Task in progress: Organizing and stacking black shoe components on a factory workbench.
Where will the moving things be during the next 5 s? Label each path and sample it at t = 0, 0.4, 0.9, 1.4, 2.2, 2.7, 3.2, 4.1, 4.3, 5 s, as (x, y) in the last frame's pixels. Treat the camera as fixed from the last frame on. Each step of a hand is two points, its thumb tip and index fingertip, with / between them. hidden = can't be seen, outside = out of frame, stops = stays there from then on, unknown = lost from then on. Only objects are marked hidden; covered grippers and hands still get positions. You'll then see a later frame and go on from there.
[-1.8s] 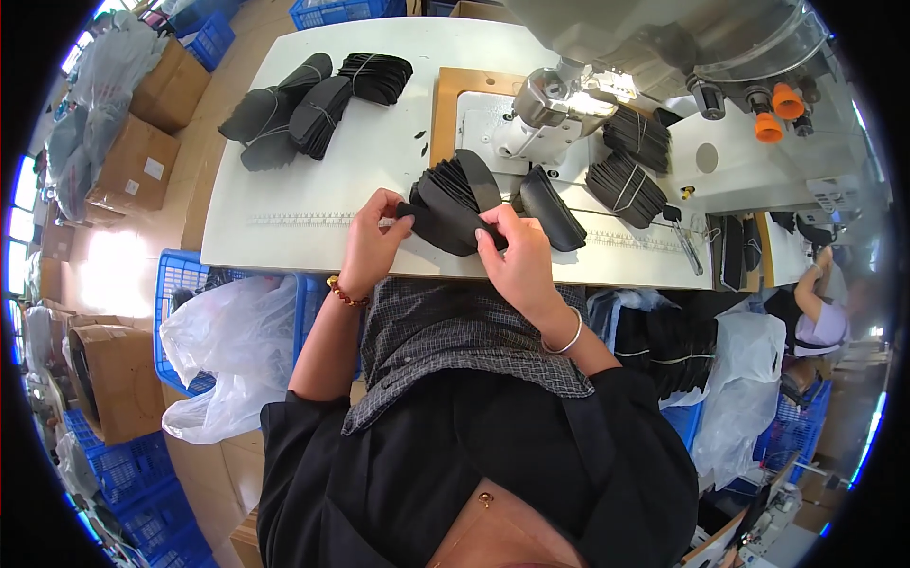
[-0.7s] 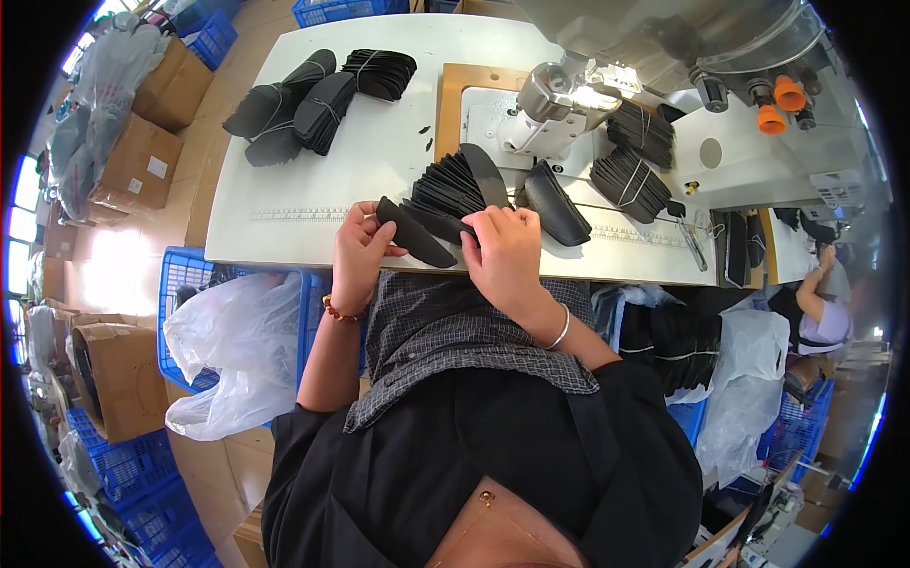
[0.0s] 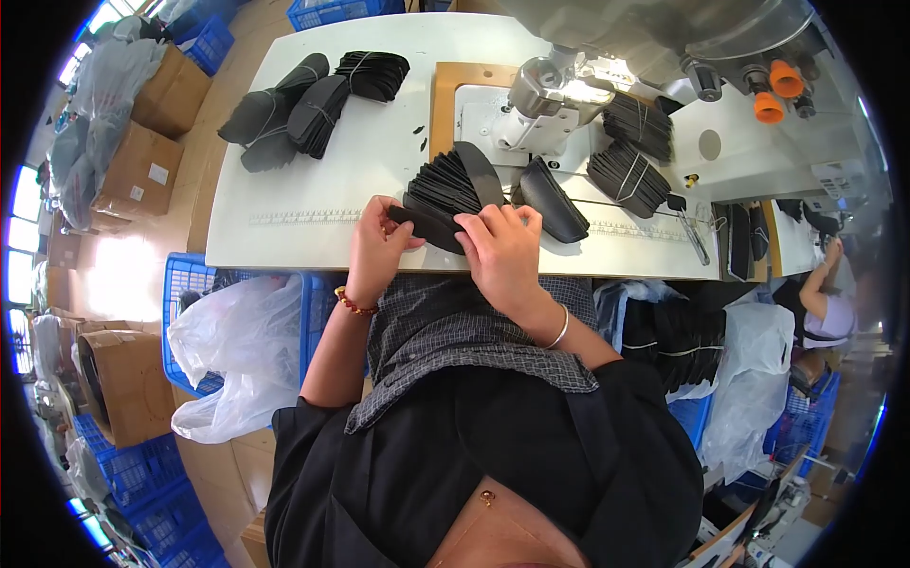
large stack of black shoe pieces: (452, 186) (460, 181) (472, 199) (474, 202) (479, 245) (482, 241) (422, 211) (431, 212) (436, 215) (438, 216)
small stack of black shoe pieces: (553, 200) (553, 200) (553, 200) (553, 200) (548, 201) (491, 195) hidden hidden hidden hidden
left hand: (411, 226)/(404, 208) (432, 242)/(447, 194) (437, 225)/(472, 153) (433, 222)/(476, 170) (464, 265)/(493, 221) (459, 243)/(474, 218) (417, 245)/(419, 189) (433, 256)/(421, 169) (434, 249)/(431, 173) (437, 260)/(432, 170)
right hand: (461, 237)/(461, 219) (461, 237)/(469, 215) (505, 177)/(508, 179) (517, 169)/(518, 163) (554, 223)/(586, 190) (506, 217)/(514, 186) (430, 188)/(429, 168) (461, 197)/(444, 167) (457, 204)/(441, 175) (510, 187)/(512, 186)

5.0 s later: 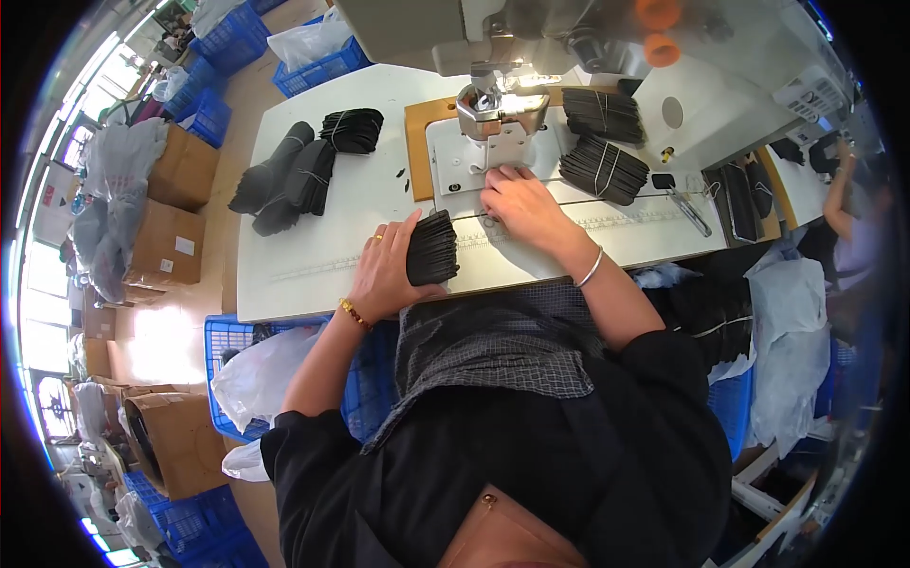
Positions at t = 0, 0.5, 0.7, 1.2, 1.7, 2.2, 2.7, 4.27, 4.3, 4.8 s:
large stack of black shoe pieces: (431, 248) (424, 266) (415, 277) (419, 264) (378, 259) (375, 267) (463, 278) (563, 203) stops
thin rubber band: (491, 217) (478, 246) (472, 260) (466, 262) (405, 297) (397, 305) (439, 278) (571, 196) (573, 206) (573, 206)
banded bundle of black shoe pieces: (310, 176) (310, 176) (310, 176) (310, 176) (310, 176) (310, 176) (310, 176) (311, 169) (314, 167) (405, 249)
left hand: (439, 288)/(416, 209) (352, 273)/(461, 242) (344, 289)/(462, 266) (436, 320)/(416, 243) (343, 297)/(406, 235) (336, 314)/(402, 235) (466, 323)/(457, 246) (324, 188)/(295, 165) (324, 188)/(296, 165) (387, 260)/(406, 243)
right hand: (493, 207)/(495, 206) (466, 242)/(469, 232) (472, 244)/(475, 242) (513, 255)/(441, 206) (481, 293)/(483, 288) (490, 276)/(507, 268) (562, 280)/(487, 231) (519, 272)/(522, 223) (508, 282)/(506, 234) (429, 263)/(429, 215)

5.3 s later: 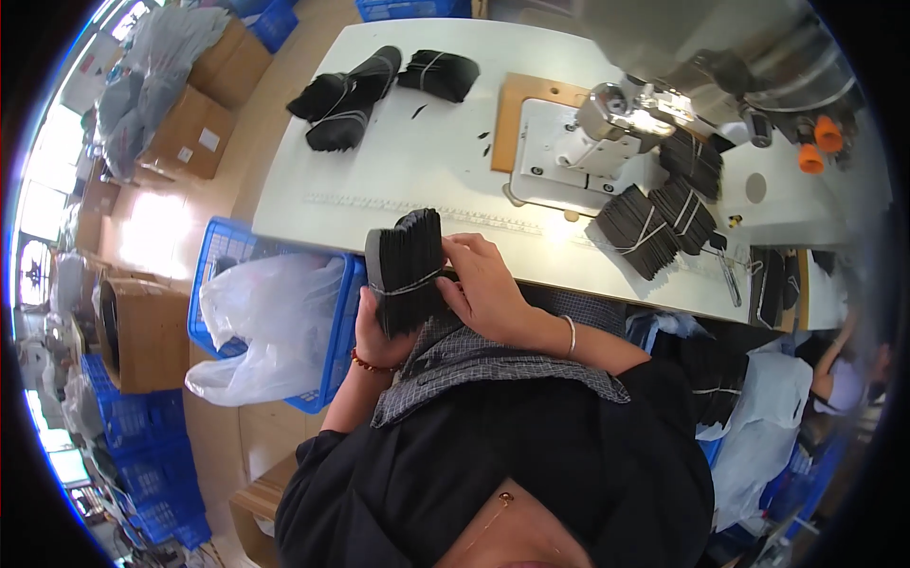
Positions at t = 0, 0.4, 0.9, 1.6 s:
banded bundle of black shoe pieces: (407, 271) (349, 306) (333, 316) (294, 307)
left hand: (359, 284)/(413, 255) (350, 330)/(372, 285) (356, 340)/(345, 287) (297, 331)/(307, 282)
right hand: (440, 281)/(438, 231) (376, 294)/(371, 270) (365, 294)/(365, 290) (380, 328)/(375, 325)

